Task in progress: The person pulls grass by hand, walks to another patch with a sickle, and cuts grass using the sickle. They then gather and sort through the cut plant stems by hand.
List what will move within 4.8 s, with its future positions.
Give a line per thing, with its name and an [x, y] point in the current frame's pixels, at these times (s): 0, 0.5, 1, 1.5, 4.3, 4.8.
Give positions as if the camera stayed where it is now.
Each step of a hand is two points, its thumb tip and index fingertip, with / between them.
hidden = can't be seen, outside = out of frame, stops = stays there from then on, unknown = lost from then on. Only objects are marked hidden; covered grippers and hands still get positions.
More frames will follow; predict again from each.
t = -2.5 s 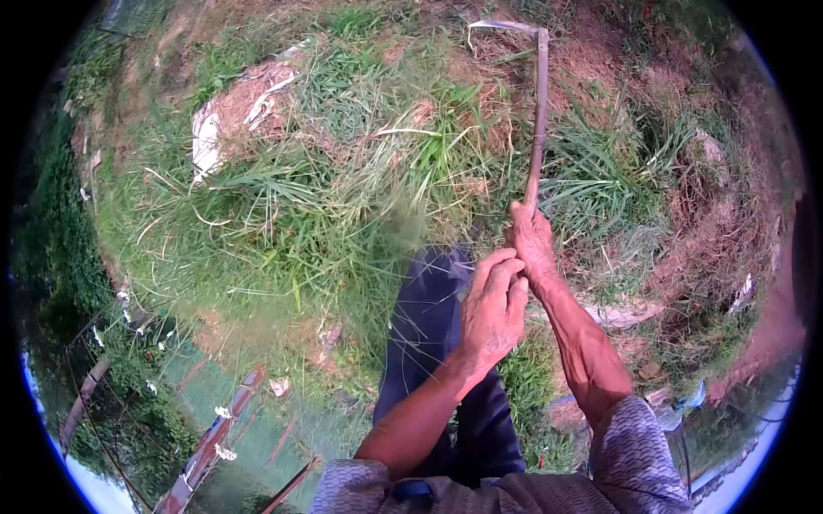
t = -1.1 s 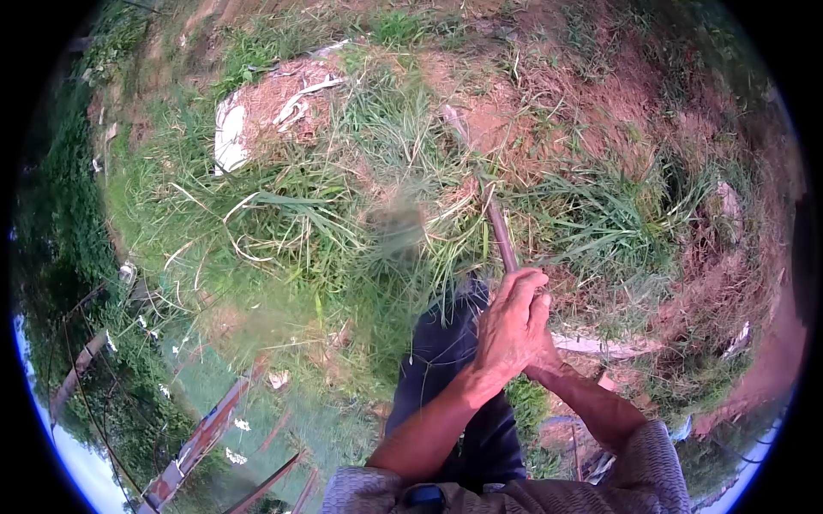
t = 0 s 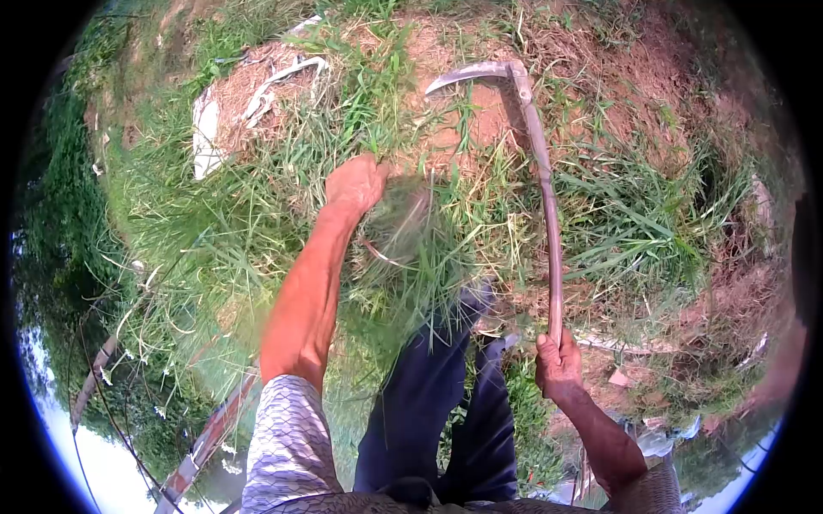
long wooden-handled sickle: [545, 180] [541, 178] [510, 187] [555, 179] [582, 219] [686, 342]
bundle of loose green grass: [354, 154] [336, 199] [344, 248] [347, 265] [360, 332] [398, 486]
left hand: [386, 168]/[370, 174] [382, 212]/[367, 204] [384, 264]/[367, 264] [383, 299]/[366, 265] [360, 343]/[355, 349] outside
right hand: [541, 333]/[541, 339] [526, 328]/[525, 332] [517, 344]/[524, 347] [542, 338]/[549, 335] [600, 332]/[615, 329] [682, 435]/[691, 437]

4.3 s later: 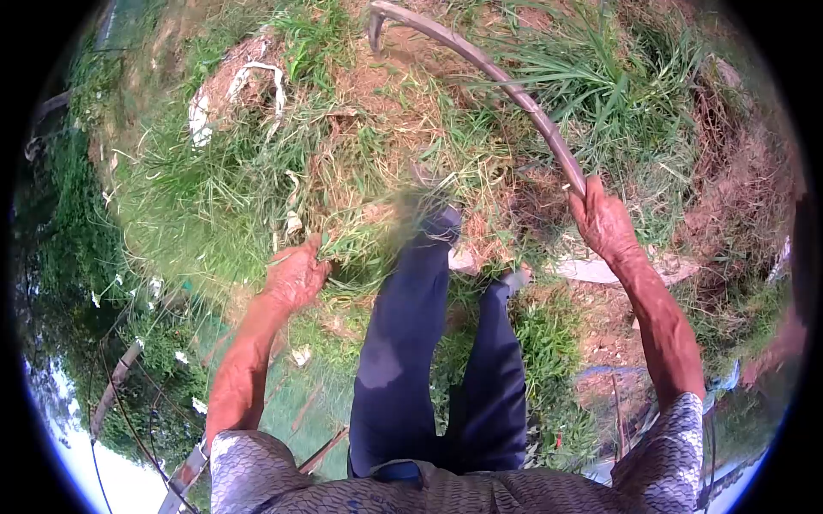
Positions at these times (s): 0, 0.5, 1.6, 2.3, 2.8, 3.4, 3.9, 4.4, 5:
long wooden-handled sickle: [502, 80] [687, 199] hidden [465, 359] [453, 193] outside [257, 10] [250, 58] [260, 79]
bundle of loose green grass: [315, 231] [195, 127] hidden hidden hidden hidden hidden hidden hidden
bunch of long grass with pale stems: hidden hidden [252, 179] [252, 179] [252, 179] [252, 179] [252, 179] [229, 185] [246, 186]
left hand: [316, 244]/[314, 254] [100, 54]/[142, 35] [418, 444]/[419, 442] [404, 445]/[408, 446] [349, 417]/[354, 412] [375, 389]/[379, 380] [258, 93]/[244, 80] [254, 161]/[242, 164] [268, 137]/[266, 151]
right hand: [573, 197]/[591, 194] [726, 329]/[738, 330] [751, 402]/[751, 396] [566, 462]/[596, 445] [545, 330]/[573, 316] [570, 416]/[595, 410] [319, 39]/[340, 34] [297, 53]/[315, 51] [311, 48]/[323, 34]

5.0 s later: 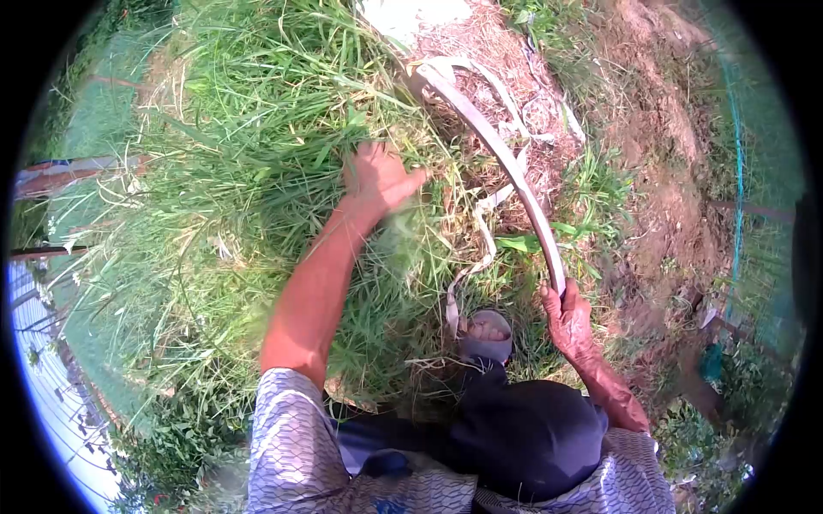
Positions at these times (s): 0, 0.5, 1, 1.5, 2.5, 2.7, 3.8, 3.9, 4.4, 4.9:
long wooden-handled sickle: [508, 161] [519, 172] [526, 179] [547, 246] [466, 141] [462, 141] [469, 148] [462, 147] [470, 146] [479, 171]
bunch of long grass with pale stems: [328, 141] [335, 154] [337, 174] [332, 206] [309, 116] [311, 123] [313, 141] [314, 143] [306, 145] [307, 153]
left hand: [413, 167]/[388, 158] [398, 164]/[395, 160] [403, 176]/[403, 175] [431, 214]/[420, 217] [358, 111]/[357, 92] [359, 115]/[357, 112] [360, 137]/[358, 131] [360, 136]/[359, 128] [351, 148]/[359, 130] [345, 152]/[344, 137]
right hand: [546, 288]/[559, 288] [553, 310]/[566, 310] [552, 314]/[567, 315] [558, 323]/[554, 327] [465, 157]/[462, 179] [465, 160]/[467, 189] [469, 161]/[462, 190] [463, 161]/[458, 191] [471, 159]/[475, 189] [484, 185]/[485, 216]

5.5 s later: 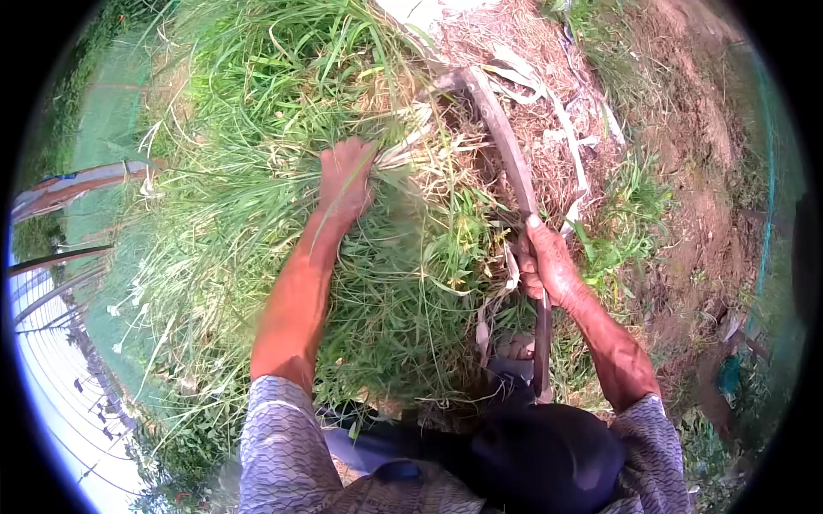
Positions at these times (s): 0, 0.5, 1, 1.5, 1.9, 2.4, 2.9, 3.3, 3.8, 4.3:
long wooden-handled sickle: [525, 193] [554, 243] [499, 183] [497, 187] [537, 216] [516, 222] [549, 272] [551, 247] [564, 285] [551, 320]
bunch of long grass with pale stems: [315, 167] [322, 192] [309, 186] [323, 194] [319, 241] [327, 344] [327, 344] [324, 357] [330, 369] [330, 369]
left hand: [365, 171]/[377, 145] [376, 178]/[389, 166] [360, 177]/[360, 163] [368, 187]/[367, 177] [365, 225]/[367, 204] [401, 231]/[392, 192] [413, 268]/[409, 264] [390, 381]/[385, 373] [438, 284]/[421, 275] [445, 333]/[432, 339]
right hand: [533, 210]/[529, 249] [570, 294]/[562, 317] [505, 200]/[502, 237] [500, 202]/[498, 225] [546, 250]/[541, 275] [523, 245]/[509, 266] [562, 319]/[549, 325] [565, 279]/[560, 300] [571, 332]/[566, 331] [563, 374]/[556, 358]

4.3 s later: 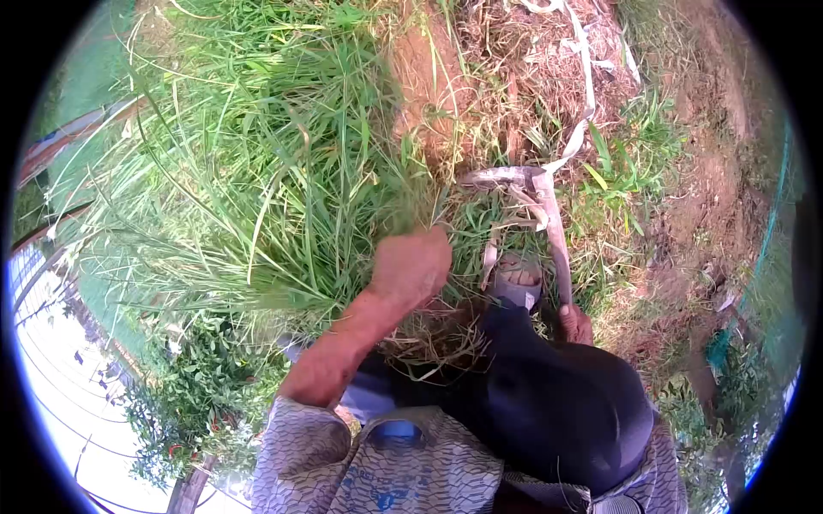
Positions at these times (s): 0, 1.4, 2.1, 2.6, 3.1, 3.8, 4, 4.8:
long wooden-handled sickle: [557, 244] [540, 163] [490, 87] [475, 107] [463, 131] [459, 153] [439, 161] [456, 199]
bunch of leafy green grass: [334, 167] [334, 167] [291, 74] [300, 94] [309, 125] [304, 172] [304, 173] [321, 213]
left hand: [441, 247]/[427, 253] [386, 254]/[387, 253] [330, 91]/[316, 60] [321, 102]/[311, 88] [324, 121]/[322, 114] [345, 181]/[320, 148] [346, 183]/[323, 166] [354, 215]/[342, 208]
right hand: [568, 305]/[559, 287] [550, 203]/[545, 206] [489, 105]/[501, 121] [477, 116]/[483, 132] [462, 151]/[480, 158] [466, 179]/[486, 193] [453, 189]/[479, 206] [471, 223]/[493, 249]

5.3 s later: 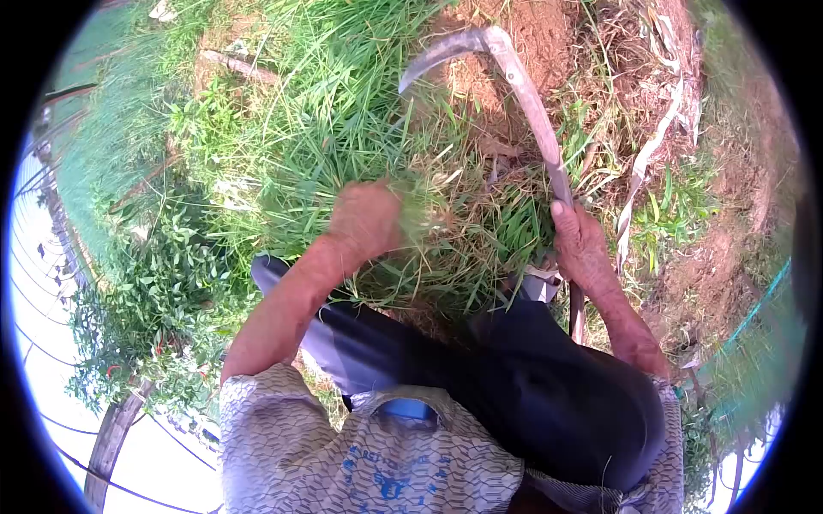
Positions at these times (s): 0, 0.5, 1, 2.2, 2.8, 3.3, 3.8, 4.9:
long wooden-handled sickle: [549, 148] [541, 159] [529, 187] [605, 232] [640, 213] [616, 288] [515, 457] [461, 265]
bunch of leafy green grass: [354, 193] [361, 220] [359, 230] [370, 234] [399, 218] [387, 240] [332, 294] [399, 282]
small handful of grass: hidden hidden hidden hidden hidden hidden [344, 168] [346, 148]
left hand: [390, 231]/[400, 189] [397, 254]/[401, 221] [381, 268]/[382, 245] [395, 276]/[425, 213] [446, 257]/[475, 219] [428, 258]/[459, 236] [332, 357]/[343, 334] [346, 184]/[342, 172]
right hand: [558, 205]/[552, 219] [550, 226]/[548, 241] [539, 239]/[549, 249] [613, 294]/[614, 292] [627, 292]/[631, 290] [574, 363]/[587, 362] [458, 495]/[461, 506] [448, 320]/[463, 334]

